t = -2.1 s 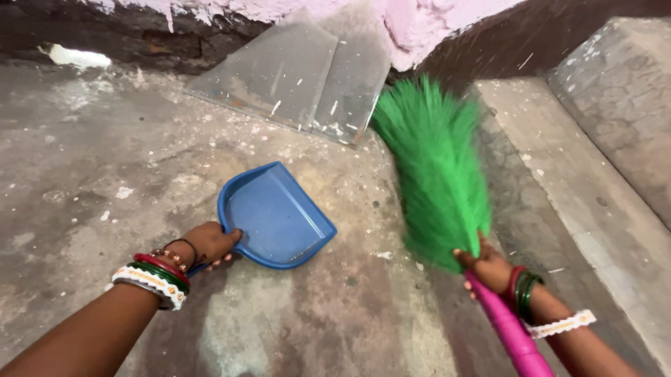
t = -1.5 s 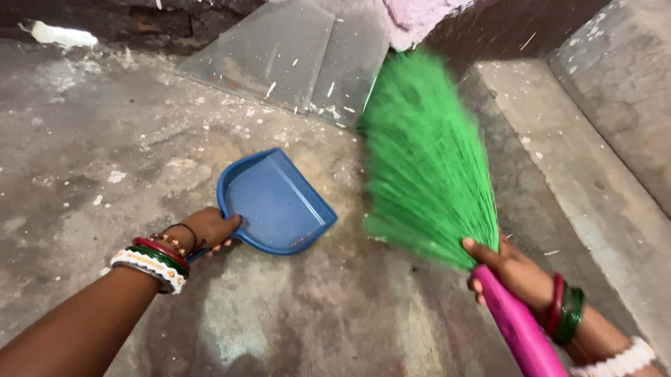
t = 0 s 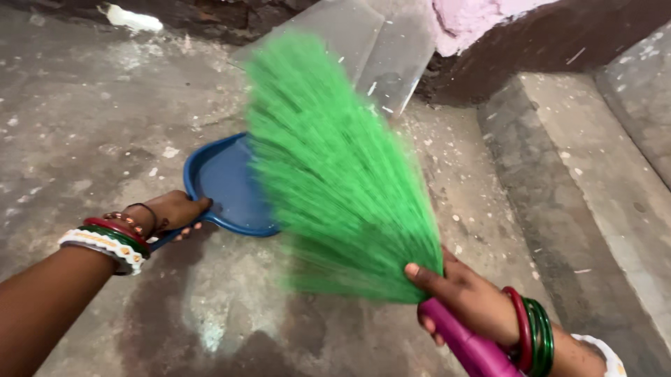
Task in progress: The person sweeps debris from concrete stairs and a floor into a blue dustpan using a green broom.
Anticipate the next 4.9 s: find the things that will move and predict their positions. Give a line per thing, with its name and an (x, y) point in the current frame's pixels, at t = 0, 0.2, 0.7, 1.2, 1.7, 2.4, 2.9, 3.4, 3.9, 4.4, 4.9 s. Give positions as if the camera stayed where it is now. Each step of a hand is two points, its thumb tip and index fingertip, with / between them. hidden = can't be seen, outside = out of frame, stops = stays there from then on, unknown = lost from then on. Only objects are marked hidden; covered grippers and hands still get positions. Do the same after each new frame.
blue plastic dustpan: (228, 186) (219, 184) (125, 206) (141, 210) (109, 209) (47, 235) (39, 232) (19, 234) outside (2, 230) outside
green broom with pink handle: (362, 209) (366, 205) (257, 215) (270, 203) (244, 145) (156, 167) (150, 183) (156, 94) (85, 152) (77, 144) (68, 73)
left hand: (211, 203)/(198, 227) (182, 202)/(168, 228) (139, 231)/(133, 258) (114, 240)/(110, 272) (76, 245)/(77, 278) (36, 273)/(41, 307) (21, 273)/(30, 307) outside/(6, 315) outside/(7, 313) outside/(11, 306) outside
right hand: (407, 267)/(400, 253) (388, 248)/(390, 230) (327, 282)/(326, 233) (304, 249)/(326, 220) (280, 197)/(297, 161) (220, 224)/(235, 186) (195, 238)/(214, 197) (198, 151)/(225, 113) (159, 194)/(178, 150) (130, 190)/(137, 148) (126, 132)/(134, 86)

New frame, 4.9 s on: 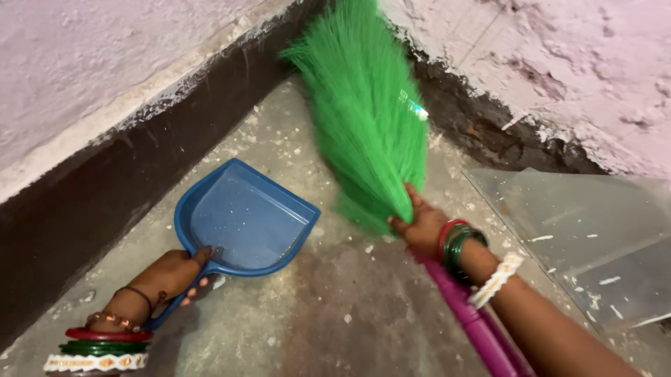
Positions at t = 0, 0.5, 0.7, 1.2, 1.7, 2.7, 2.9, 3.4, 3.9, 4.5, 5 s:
blue plastic dustpan: (242, 221) (224, 226) (228, 234) (210, 230) (212, 238) (278, 269) (257, 267) (255, 256) (231, 312) (237, 325) (258, 315)
green broom with pink handle: (375, 152) (338, 151) (356, 140) (346, 174) (354, 227) (430, 198) (398, 232) (456, 219) (393, 312) (381, 330) (426, 289)
left hand: (210, 249)/(206, 280) (186, 260)/(185, 294) (191, 265)/(193, 297) (189, 262)/(192, 296) (227, 258)/(234, 291) (267, 305)/(280, 323) (257, 290)/(265, 308) (194, 301)/(227, 296) (247, 328)/(260, 358) (246, 372)/(217, 371) outside/(202, 369)
right hand: (389, 222)/(410, 181) (398, 230)/(388, 181) (428, 220)/(411, 172) (415, 248)/(397, 199) (418, 267)/(395, 220) (477, 223)/(444, 181) (419, 249)/(405, 240) (486, 226)/(489, 239) (460, 318)/(442, 307) (432, 353)/(410, 307) (466, 307)/(457, 312)

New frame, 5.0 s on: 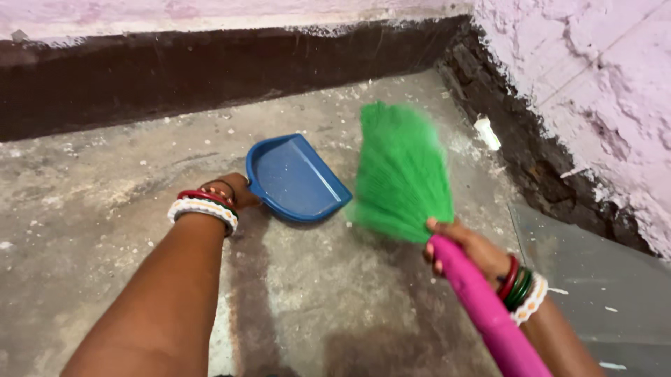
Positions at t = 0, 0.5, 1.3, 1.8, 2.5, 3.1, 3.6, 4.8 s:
blue plastic dustpan: (295, 179) (297, 178) (294, 174) (306, 177) (304, 194) (313, 193) (340, 195) (354, 187)
green broom with pink handle: (409, 197) (402, 169) (386, 184) (397, 205) (434, 208) (412, 183) (434, 227) (455, 209)
left hand: (261, 199)/(247, 188) (266, 200)/(254, 188) (279, 198)/(265, 187) (276, 201)/(262, 189) (260, 212)/(254, 191) (274, 205)/(269, 185) (302, 208)/(294, 191) (324, 202)/(311, 193)
right hand: (430, 220)/(423, 232) (435, 213)/(426, 195) (420, 226)/(411, 203) (419, 242)/(416, 226) (455, 242)/(451, 232) (454, 239)/(447, 219) (457, 272)/(456, 259) (494, 265)/(485, 244)

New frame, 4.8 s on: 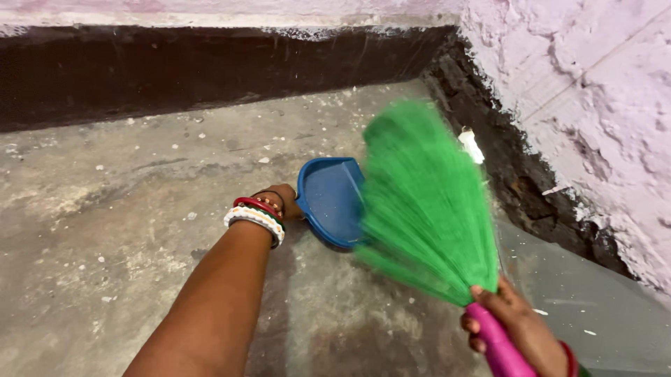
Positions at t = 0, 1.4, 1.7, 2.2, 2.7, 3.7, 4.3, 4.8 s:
blue plastic dustpan: (332, 201) (325, 175) (333, 178) (324, 176) (334, 178) (311, 183) (338, 191) (318, 177)
green broom with pink handle: (435, 230) (406, 209) (425, 195) (410, 206) (410, 211) (399, 222) (420, 214) (433, 177)
left hand: (300, 216)/(287, 206) (317, 196)/(302, 212) (321, 195)/(306, 212) (322, 194)/(310, 208) (322, 196)/(306, 211) (302, 184)/(287, 206) (321, 187)/(307, 205) (292, 182)/(280, 205)
right hand: (474, 292)/(465, 268) (435, 252)/(428, 236) (459, 239)/(450, 224) (446, 255)/(435, 244) (437, 258)/(429, 247) (441, 276)/(435, 235) (442, 253)/(447, 264) (465, 231)/(469, 219)

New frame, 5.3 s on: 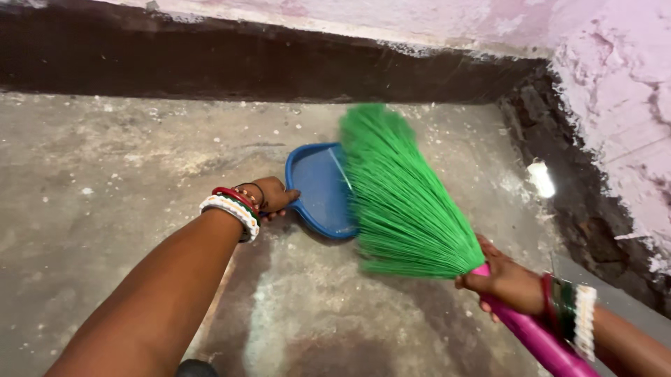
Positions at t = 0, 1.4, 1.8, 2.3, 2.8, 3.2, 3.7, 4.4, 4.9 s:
blue plastic dustpan: (320, 191) (285, 199) (291, 195) (290, 198) (292, 198) (285, 198) (292, 197) (294, 199) (292, 204)
green broom with pink handle: (419, 220) (399, 189) (408, 201) (421, 211) (436, 194) (389, 225) (431, 189) (405, 191) (384, 230)
left hand: (298, 192)/(279, 213) (247, 204)/(236, 223) (256, 199)/(236, 224) (253, 202)/(235, 227) (258, 203)/(238, 229) (255, 205)/(233, 232) (256, 201)/(239, 223) (257, 201)/(241, 223) (274, 207)/(250, 230)
right hand: (459, 283)/(469, 241) (449, 262)/(444, 216) (479, 284)/(474, 231) (467, 296)/(462, 248) (482, 289)/(485, 235) (444, 318)/(435, 262) (468, 284)/(474, 235) (459, 298)/(459, 241) (441, 323)/(434, 265)

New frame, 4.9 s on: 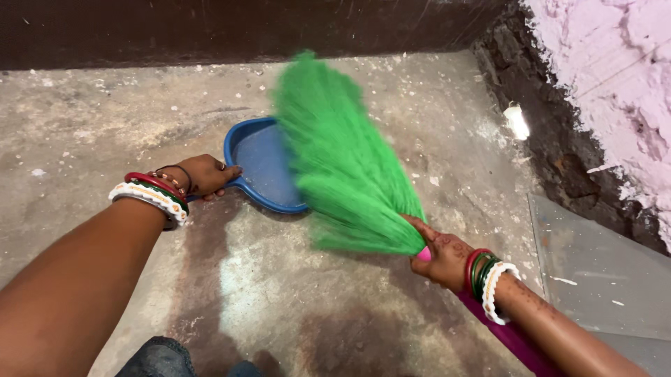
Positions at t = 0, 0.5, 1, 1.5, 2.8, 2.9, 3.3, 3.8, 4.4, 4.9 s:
blue plastic dustpan: (261, 165) (281, 154) (277, 156) (300, 157) (268, 152) (288, 155) (296, 158) (264, 153) (284, 153) (246, 145)
green broom with pink handle: (354, 180) (387, 136) (367, 168) (404, 171) (367, 177) (389, 157) (478, 166) (366, 190) (445, 174) (350, 184)
left hand: (242, 170)/(220, 196) (244, 162)/(230, 186) (270, 167)/(255, 190) (270, 167)/(253, 191) (270, 165)/(257, 188) (271, 164)/(254, 189) (261, 170)/(246, 193) (268, 168)/(252, 192) (251, 166)/(237, 191) (255, 165)/(243, 190)
right hand: (414, 263)/(406, 210) (426, 221)/(437, 170) (408, 225)/(427, 176) (420, 228)/(447, 188) (423, 253)/(435, 199) (440, 243)/(460, 191) (476, 212)/(508, 183) (417, 262)/(423, 211) (451, 225)/(474, 190) (416, 276)/(418, 214)

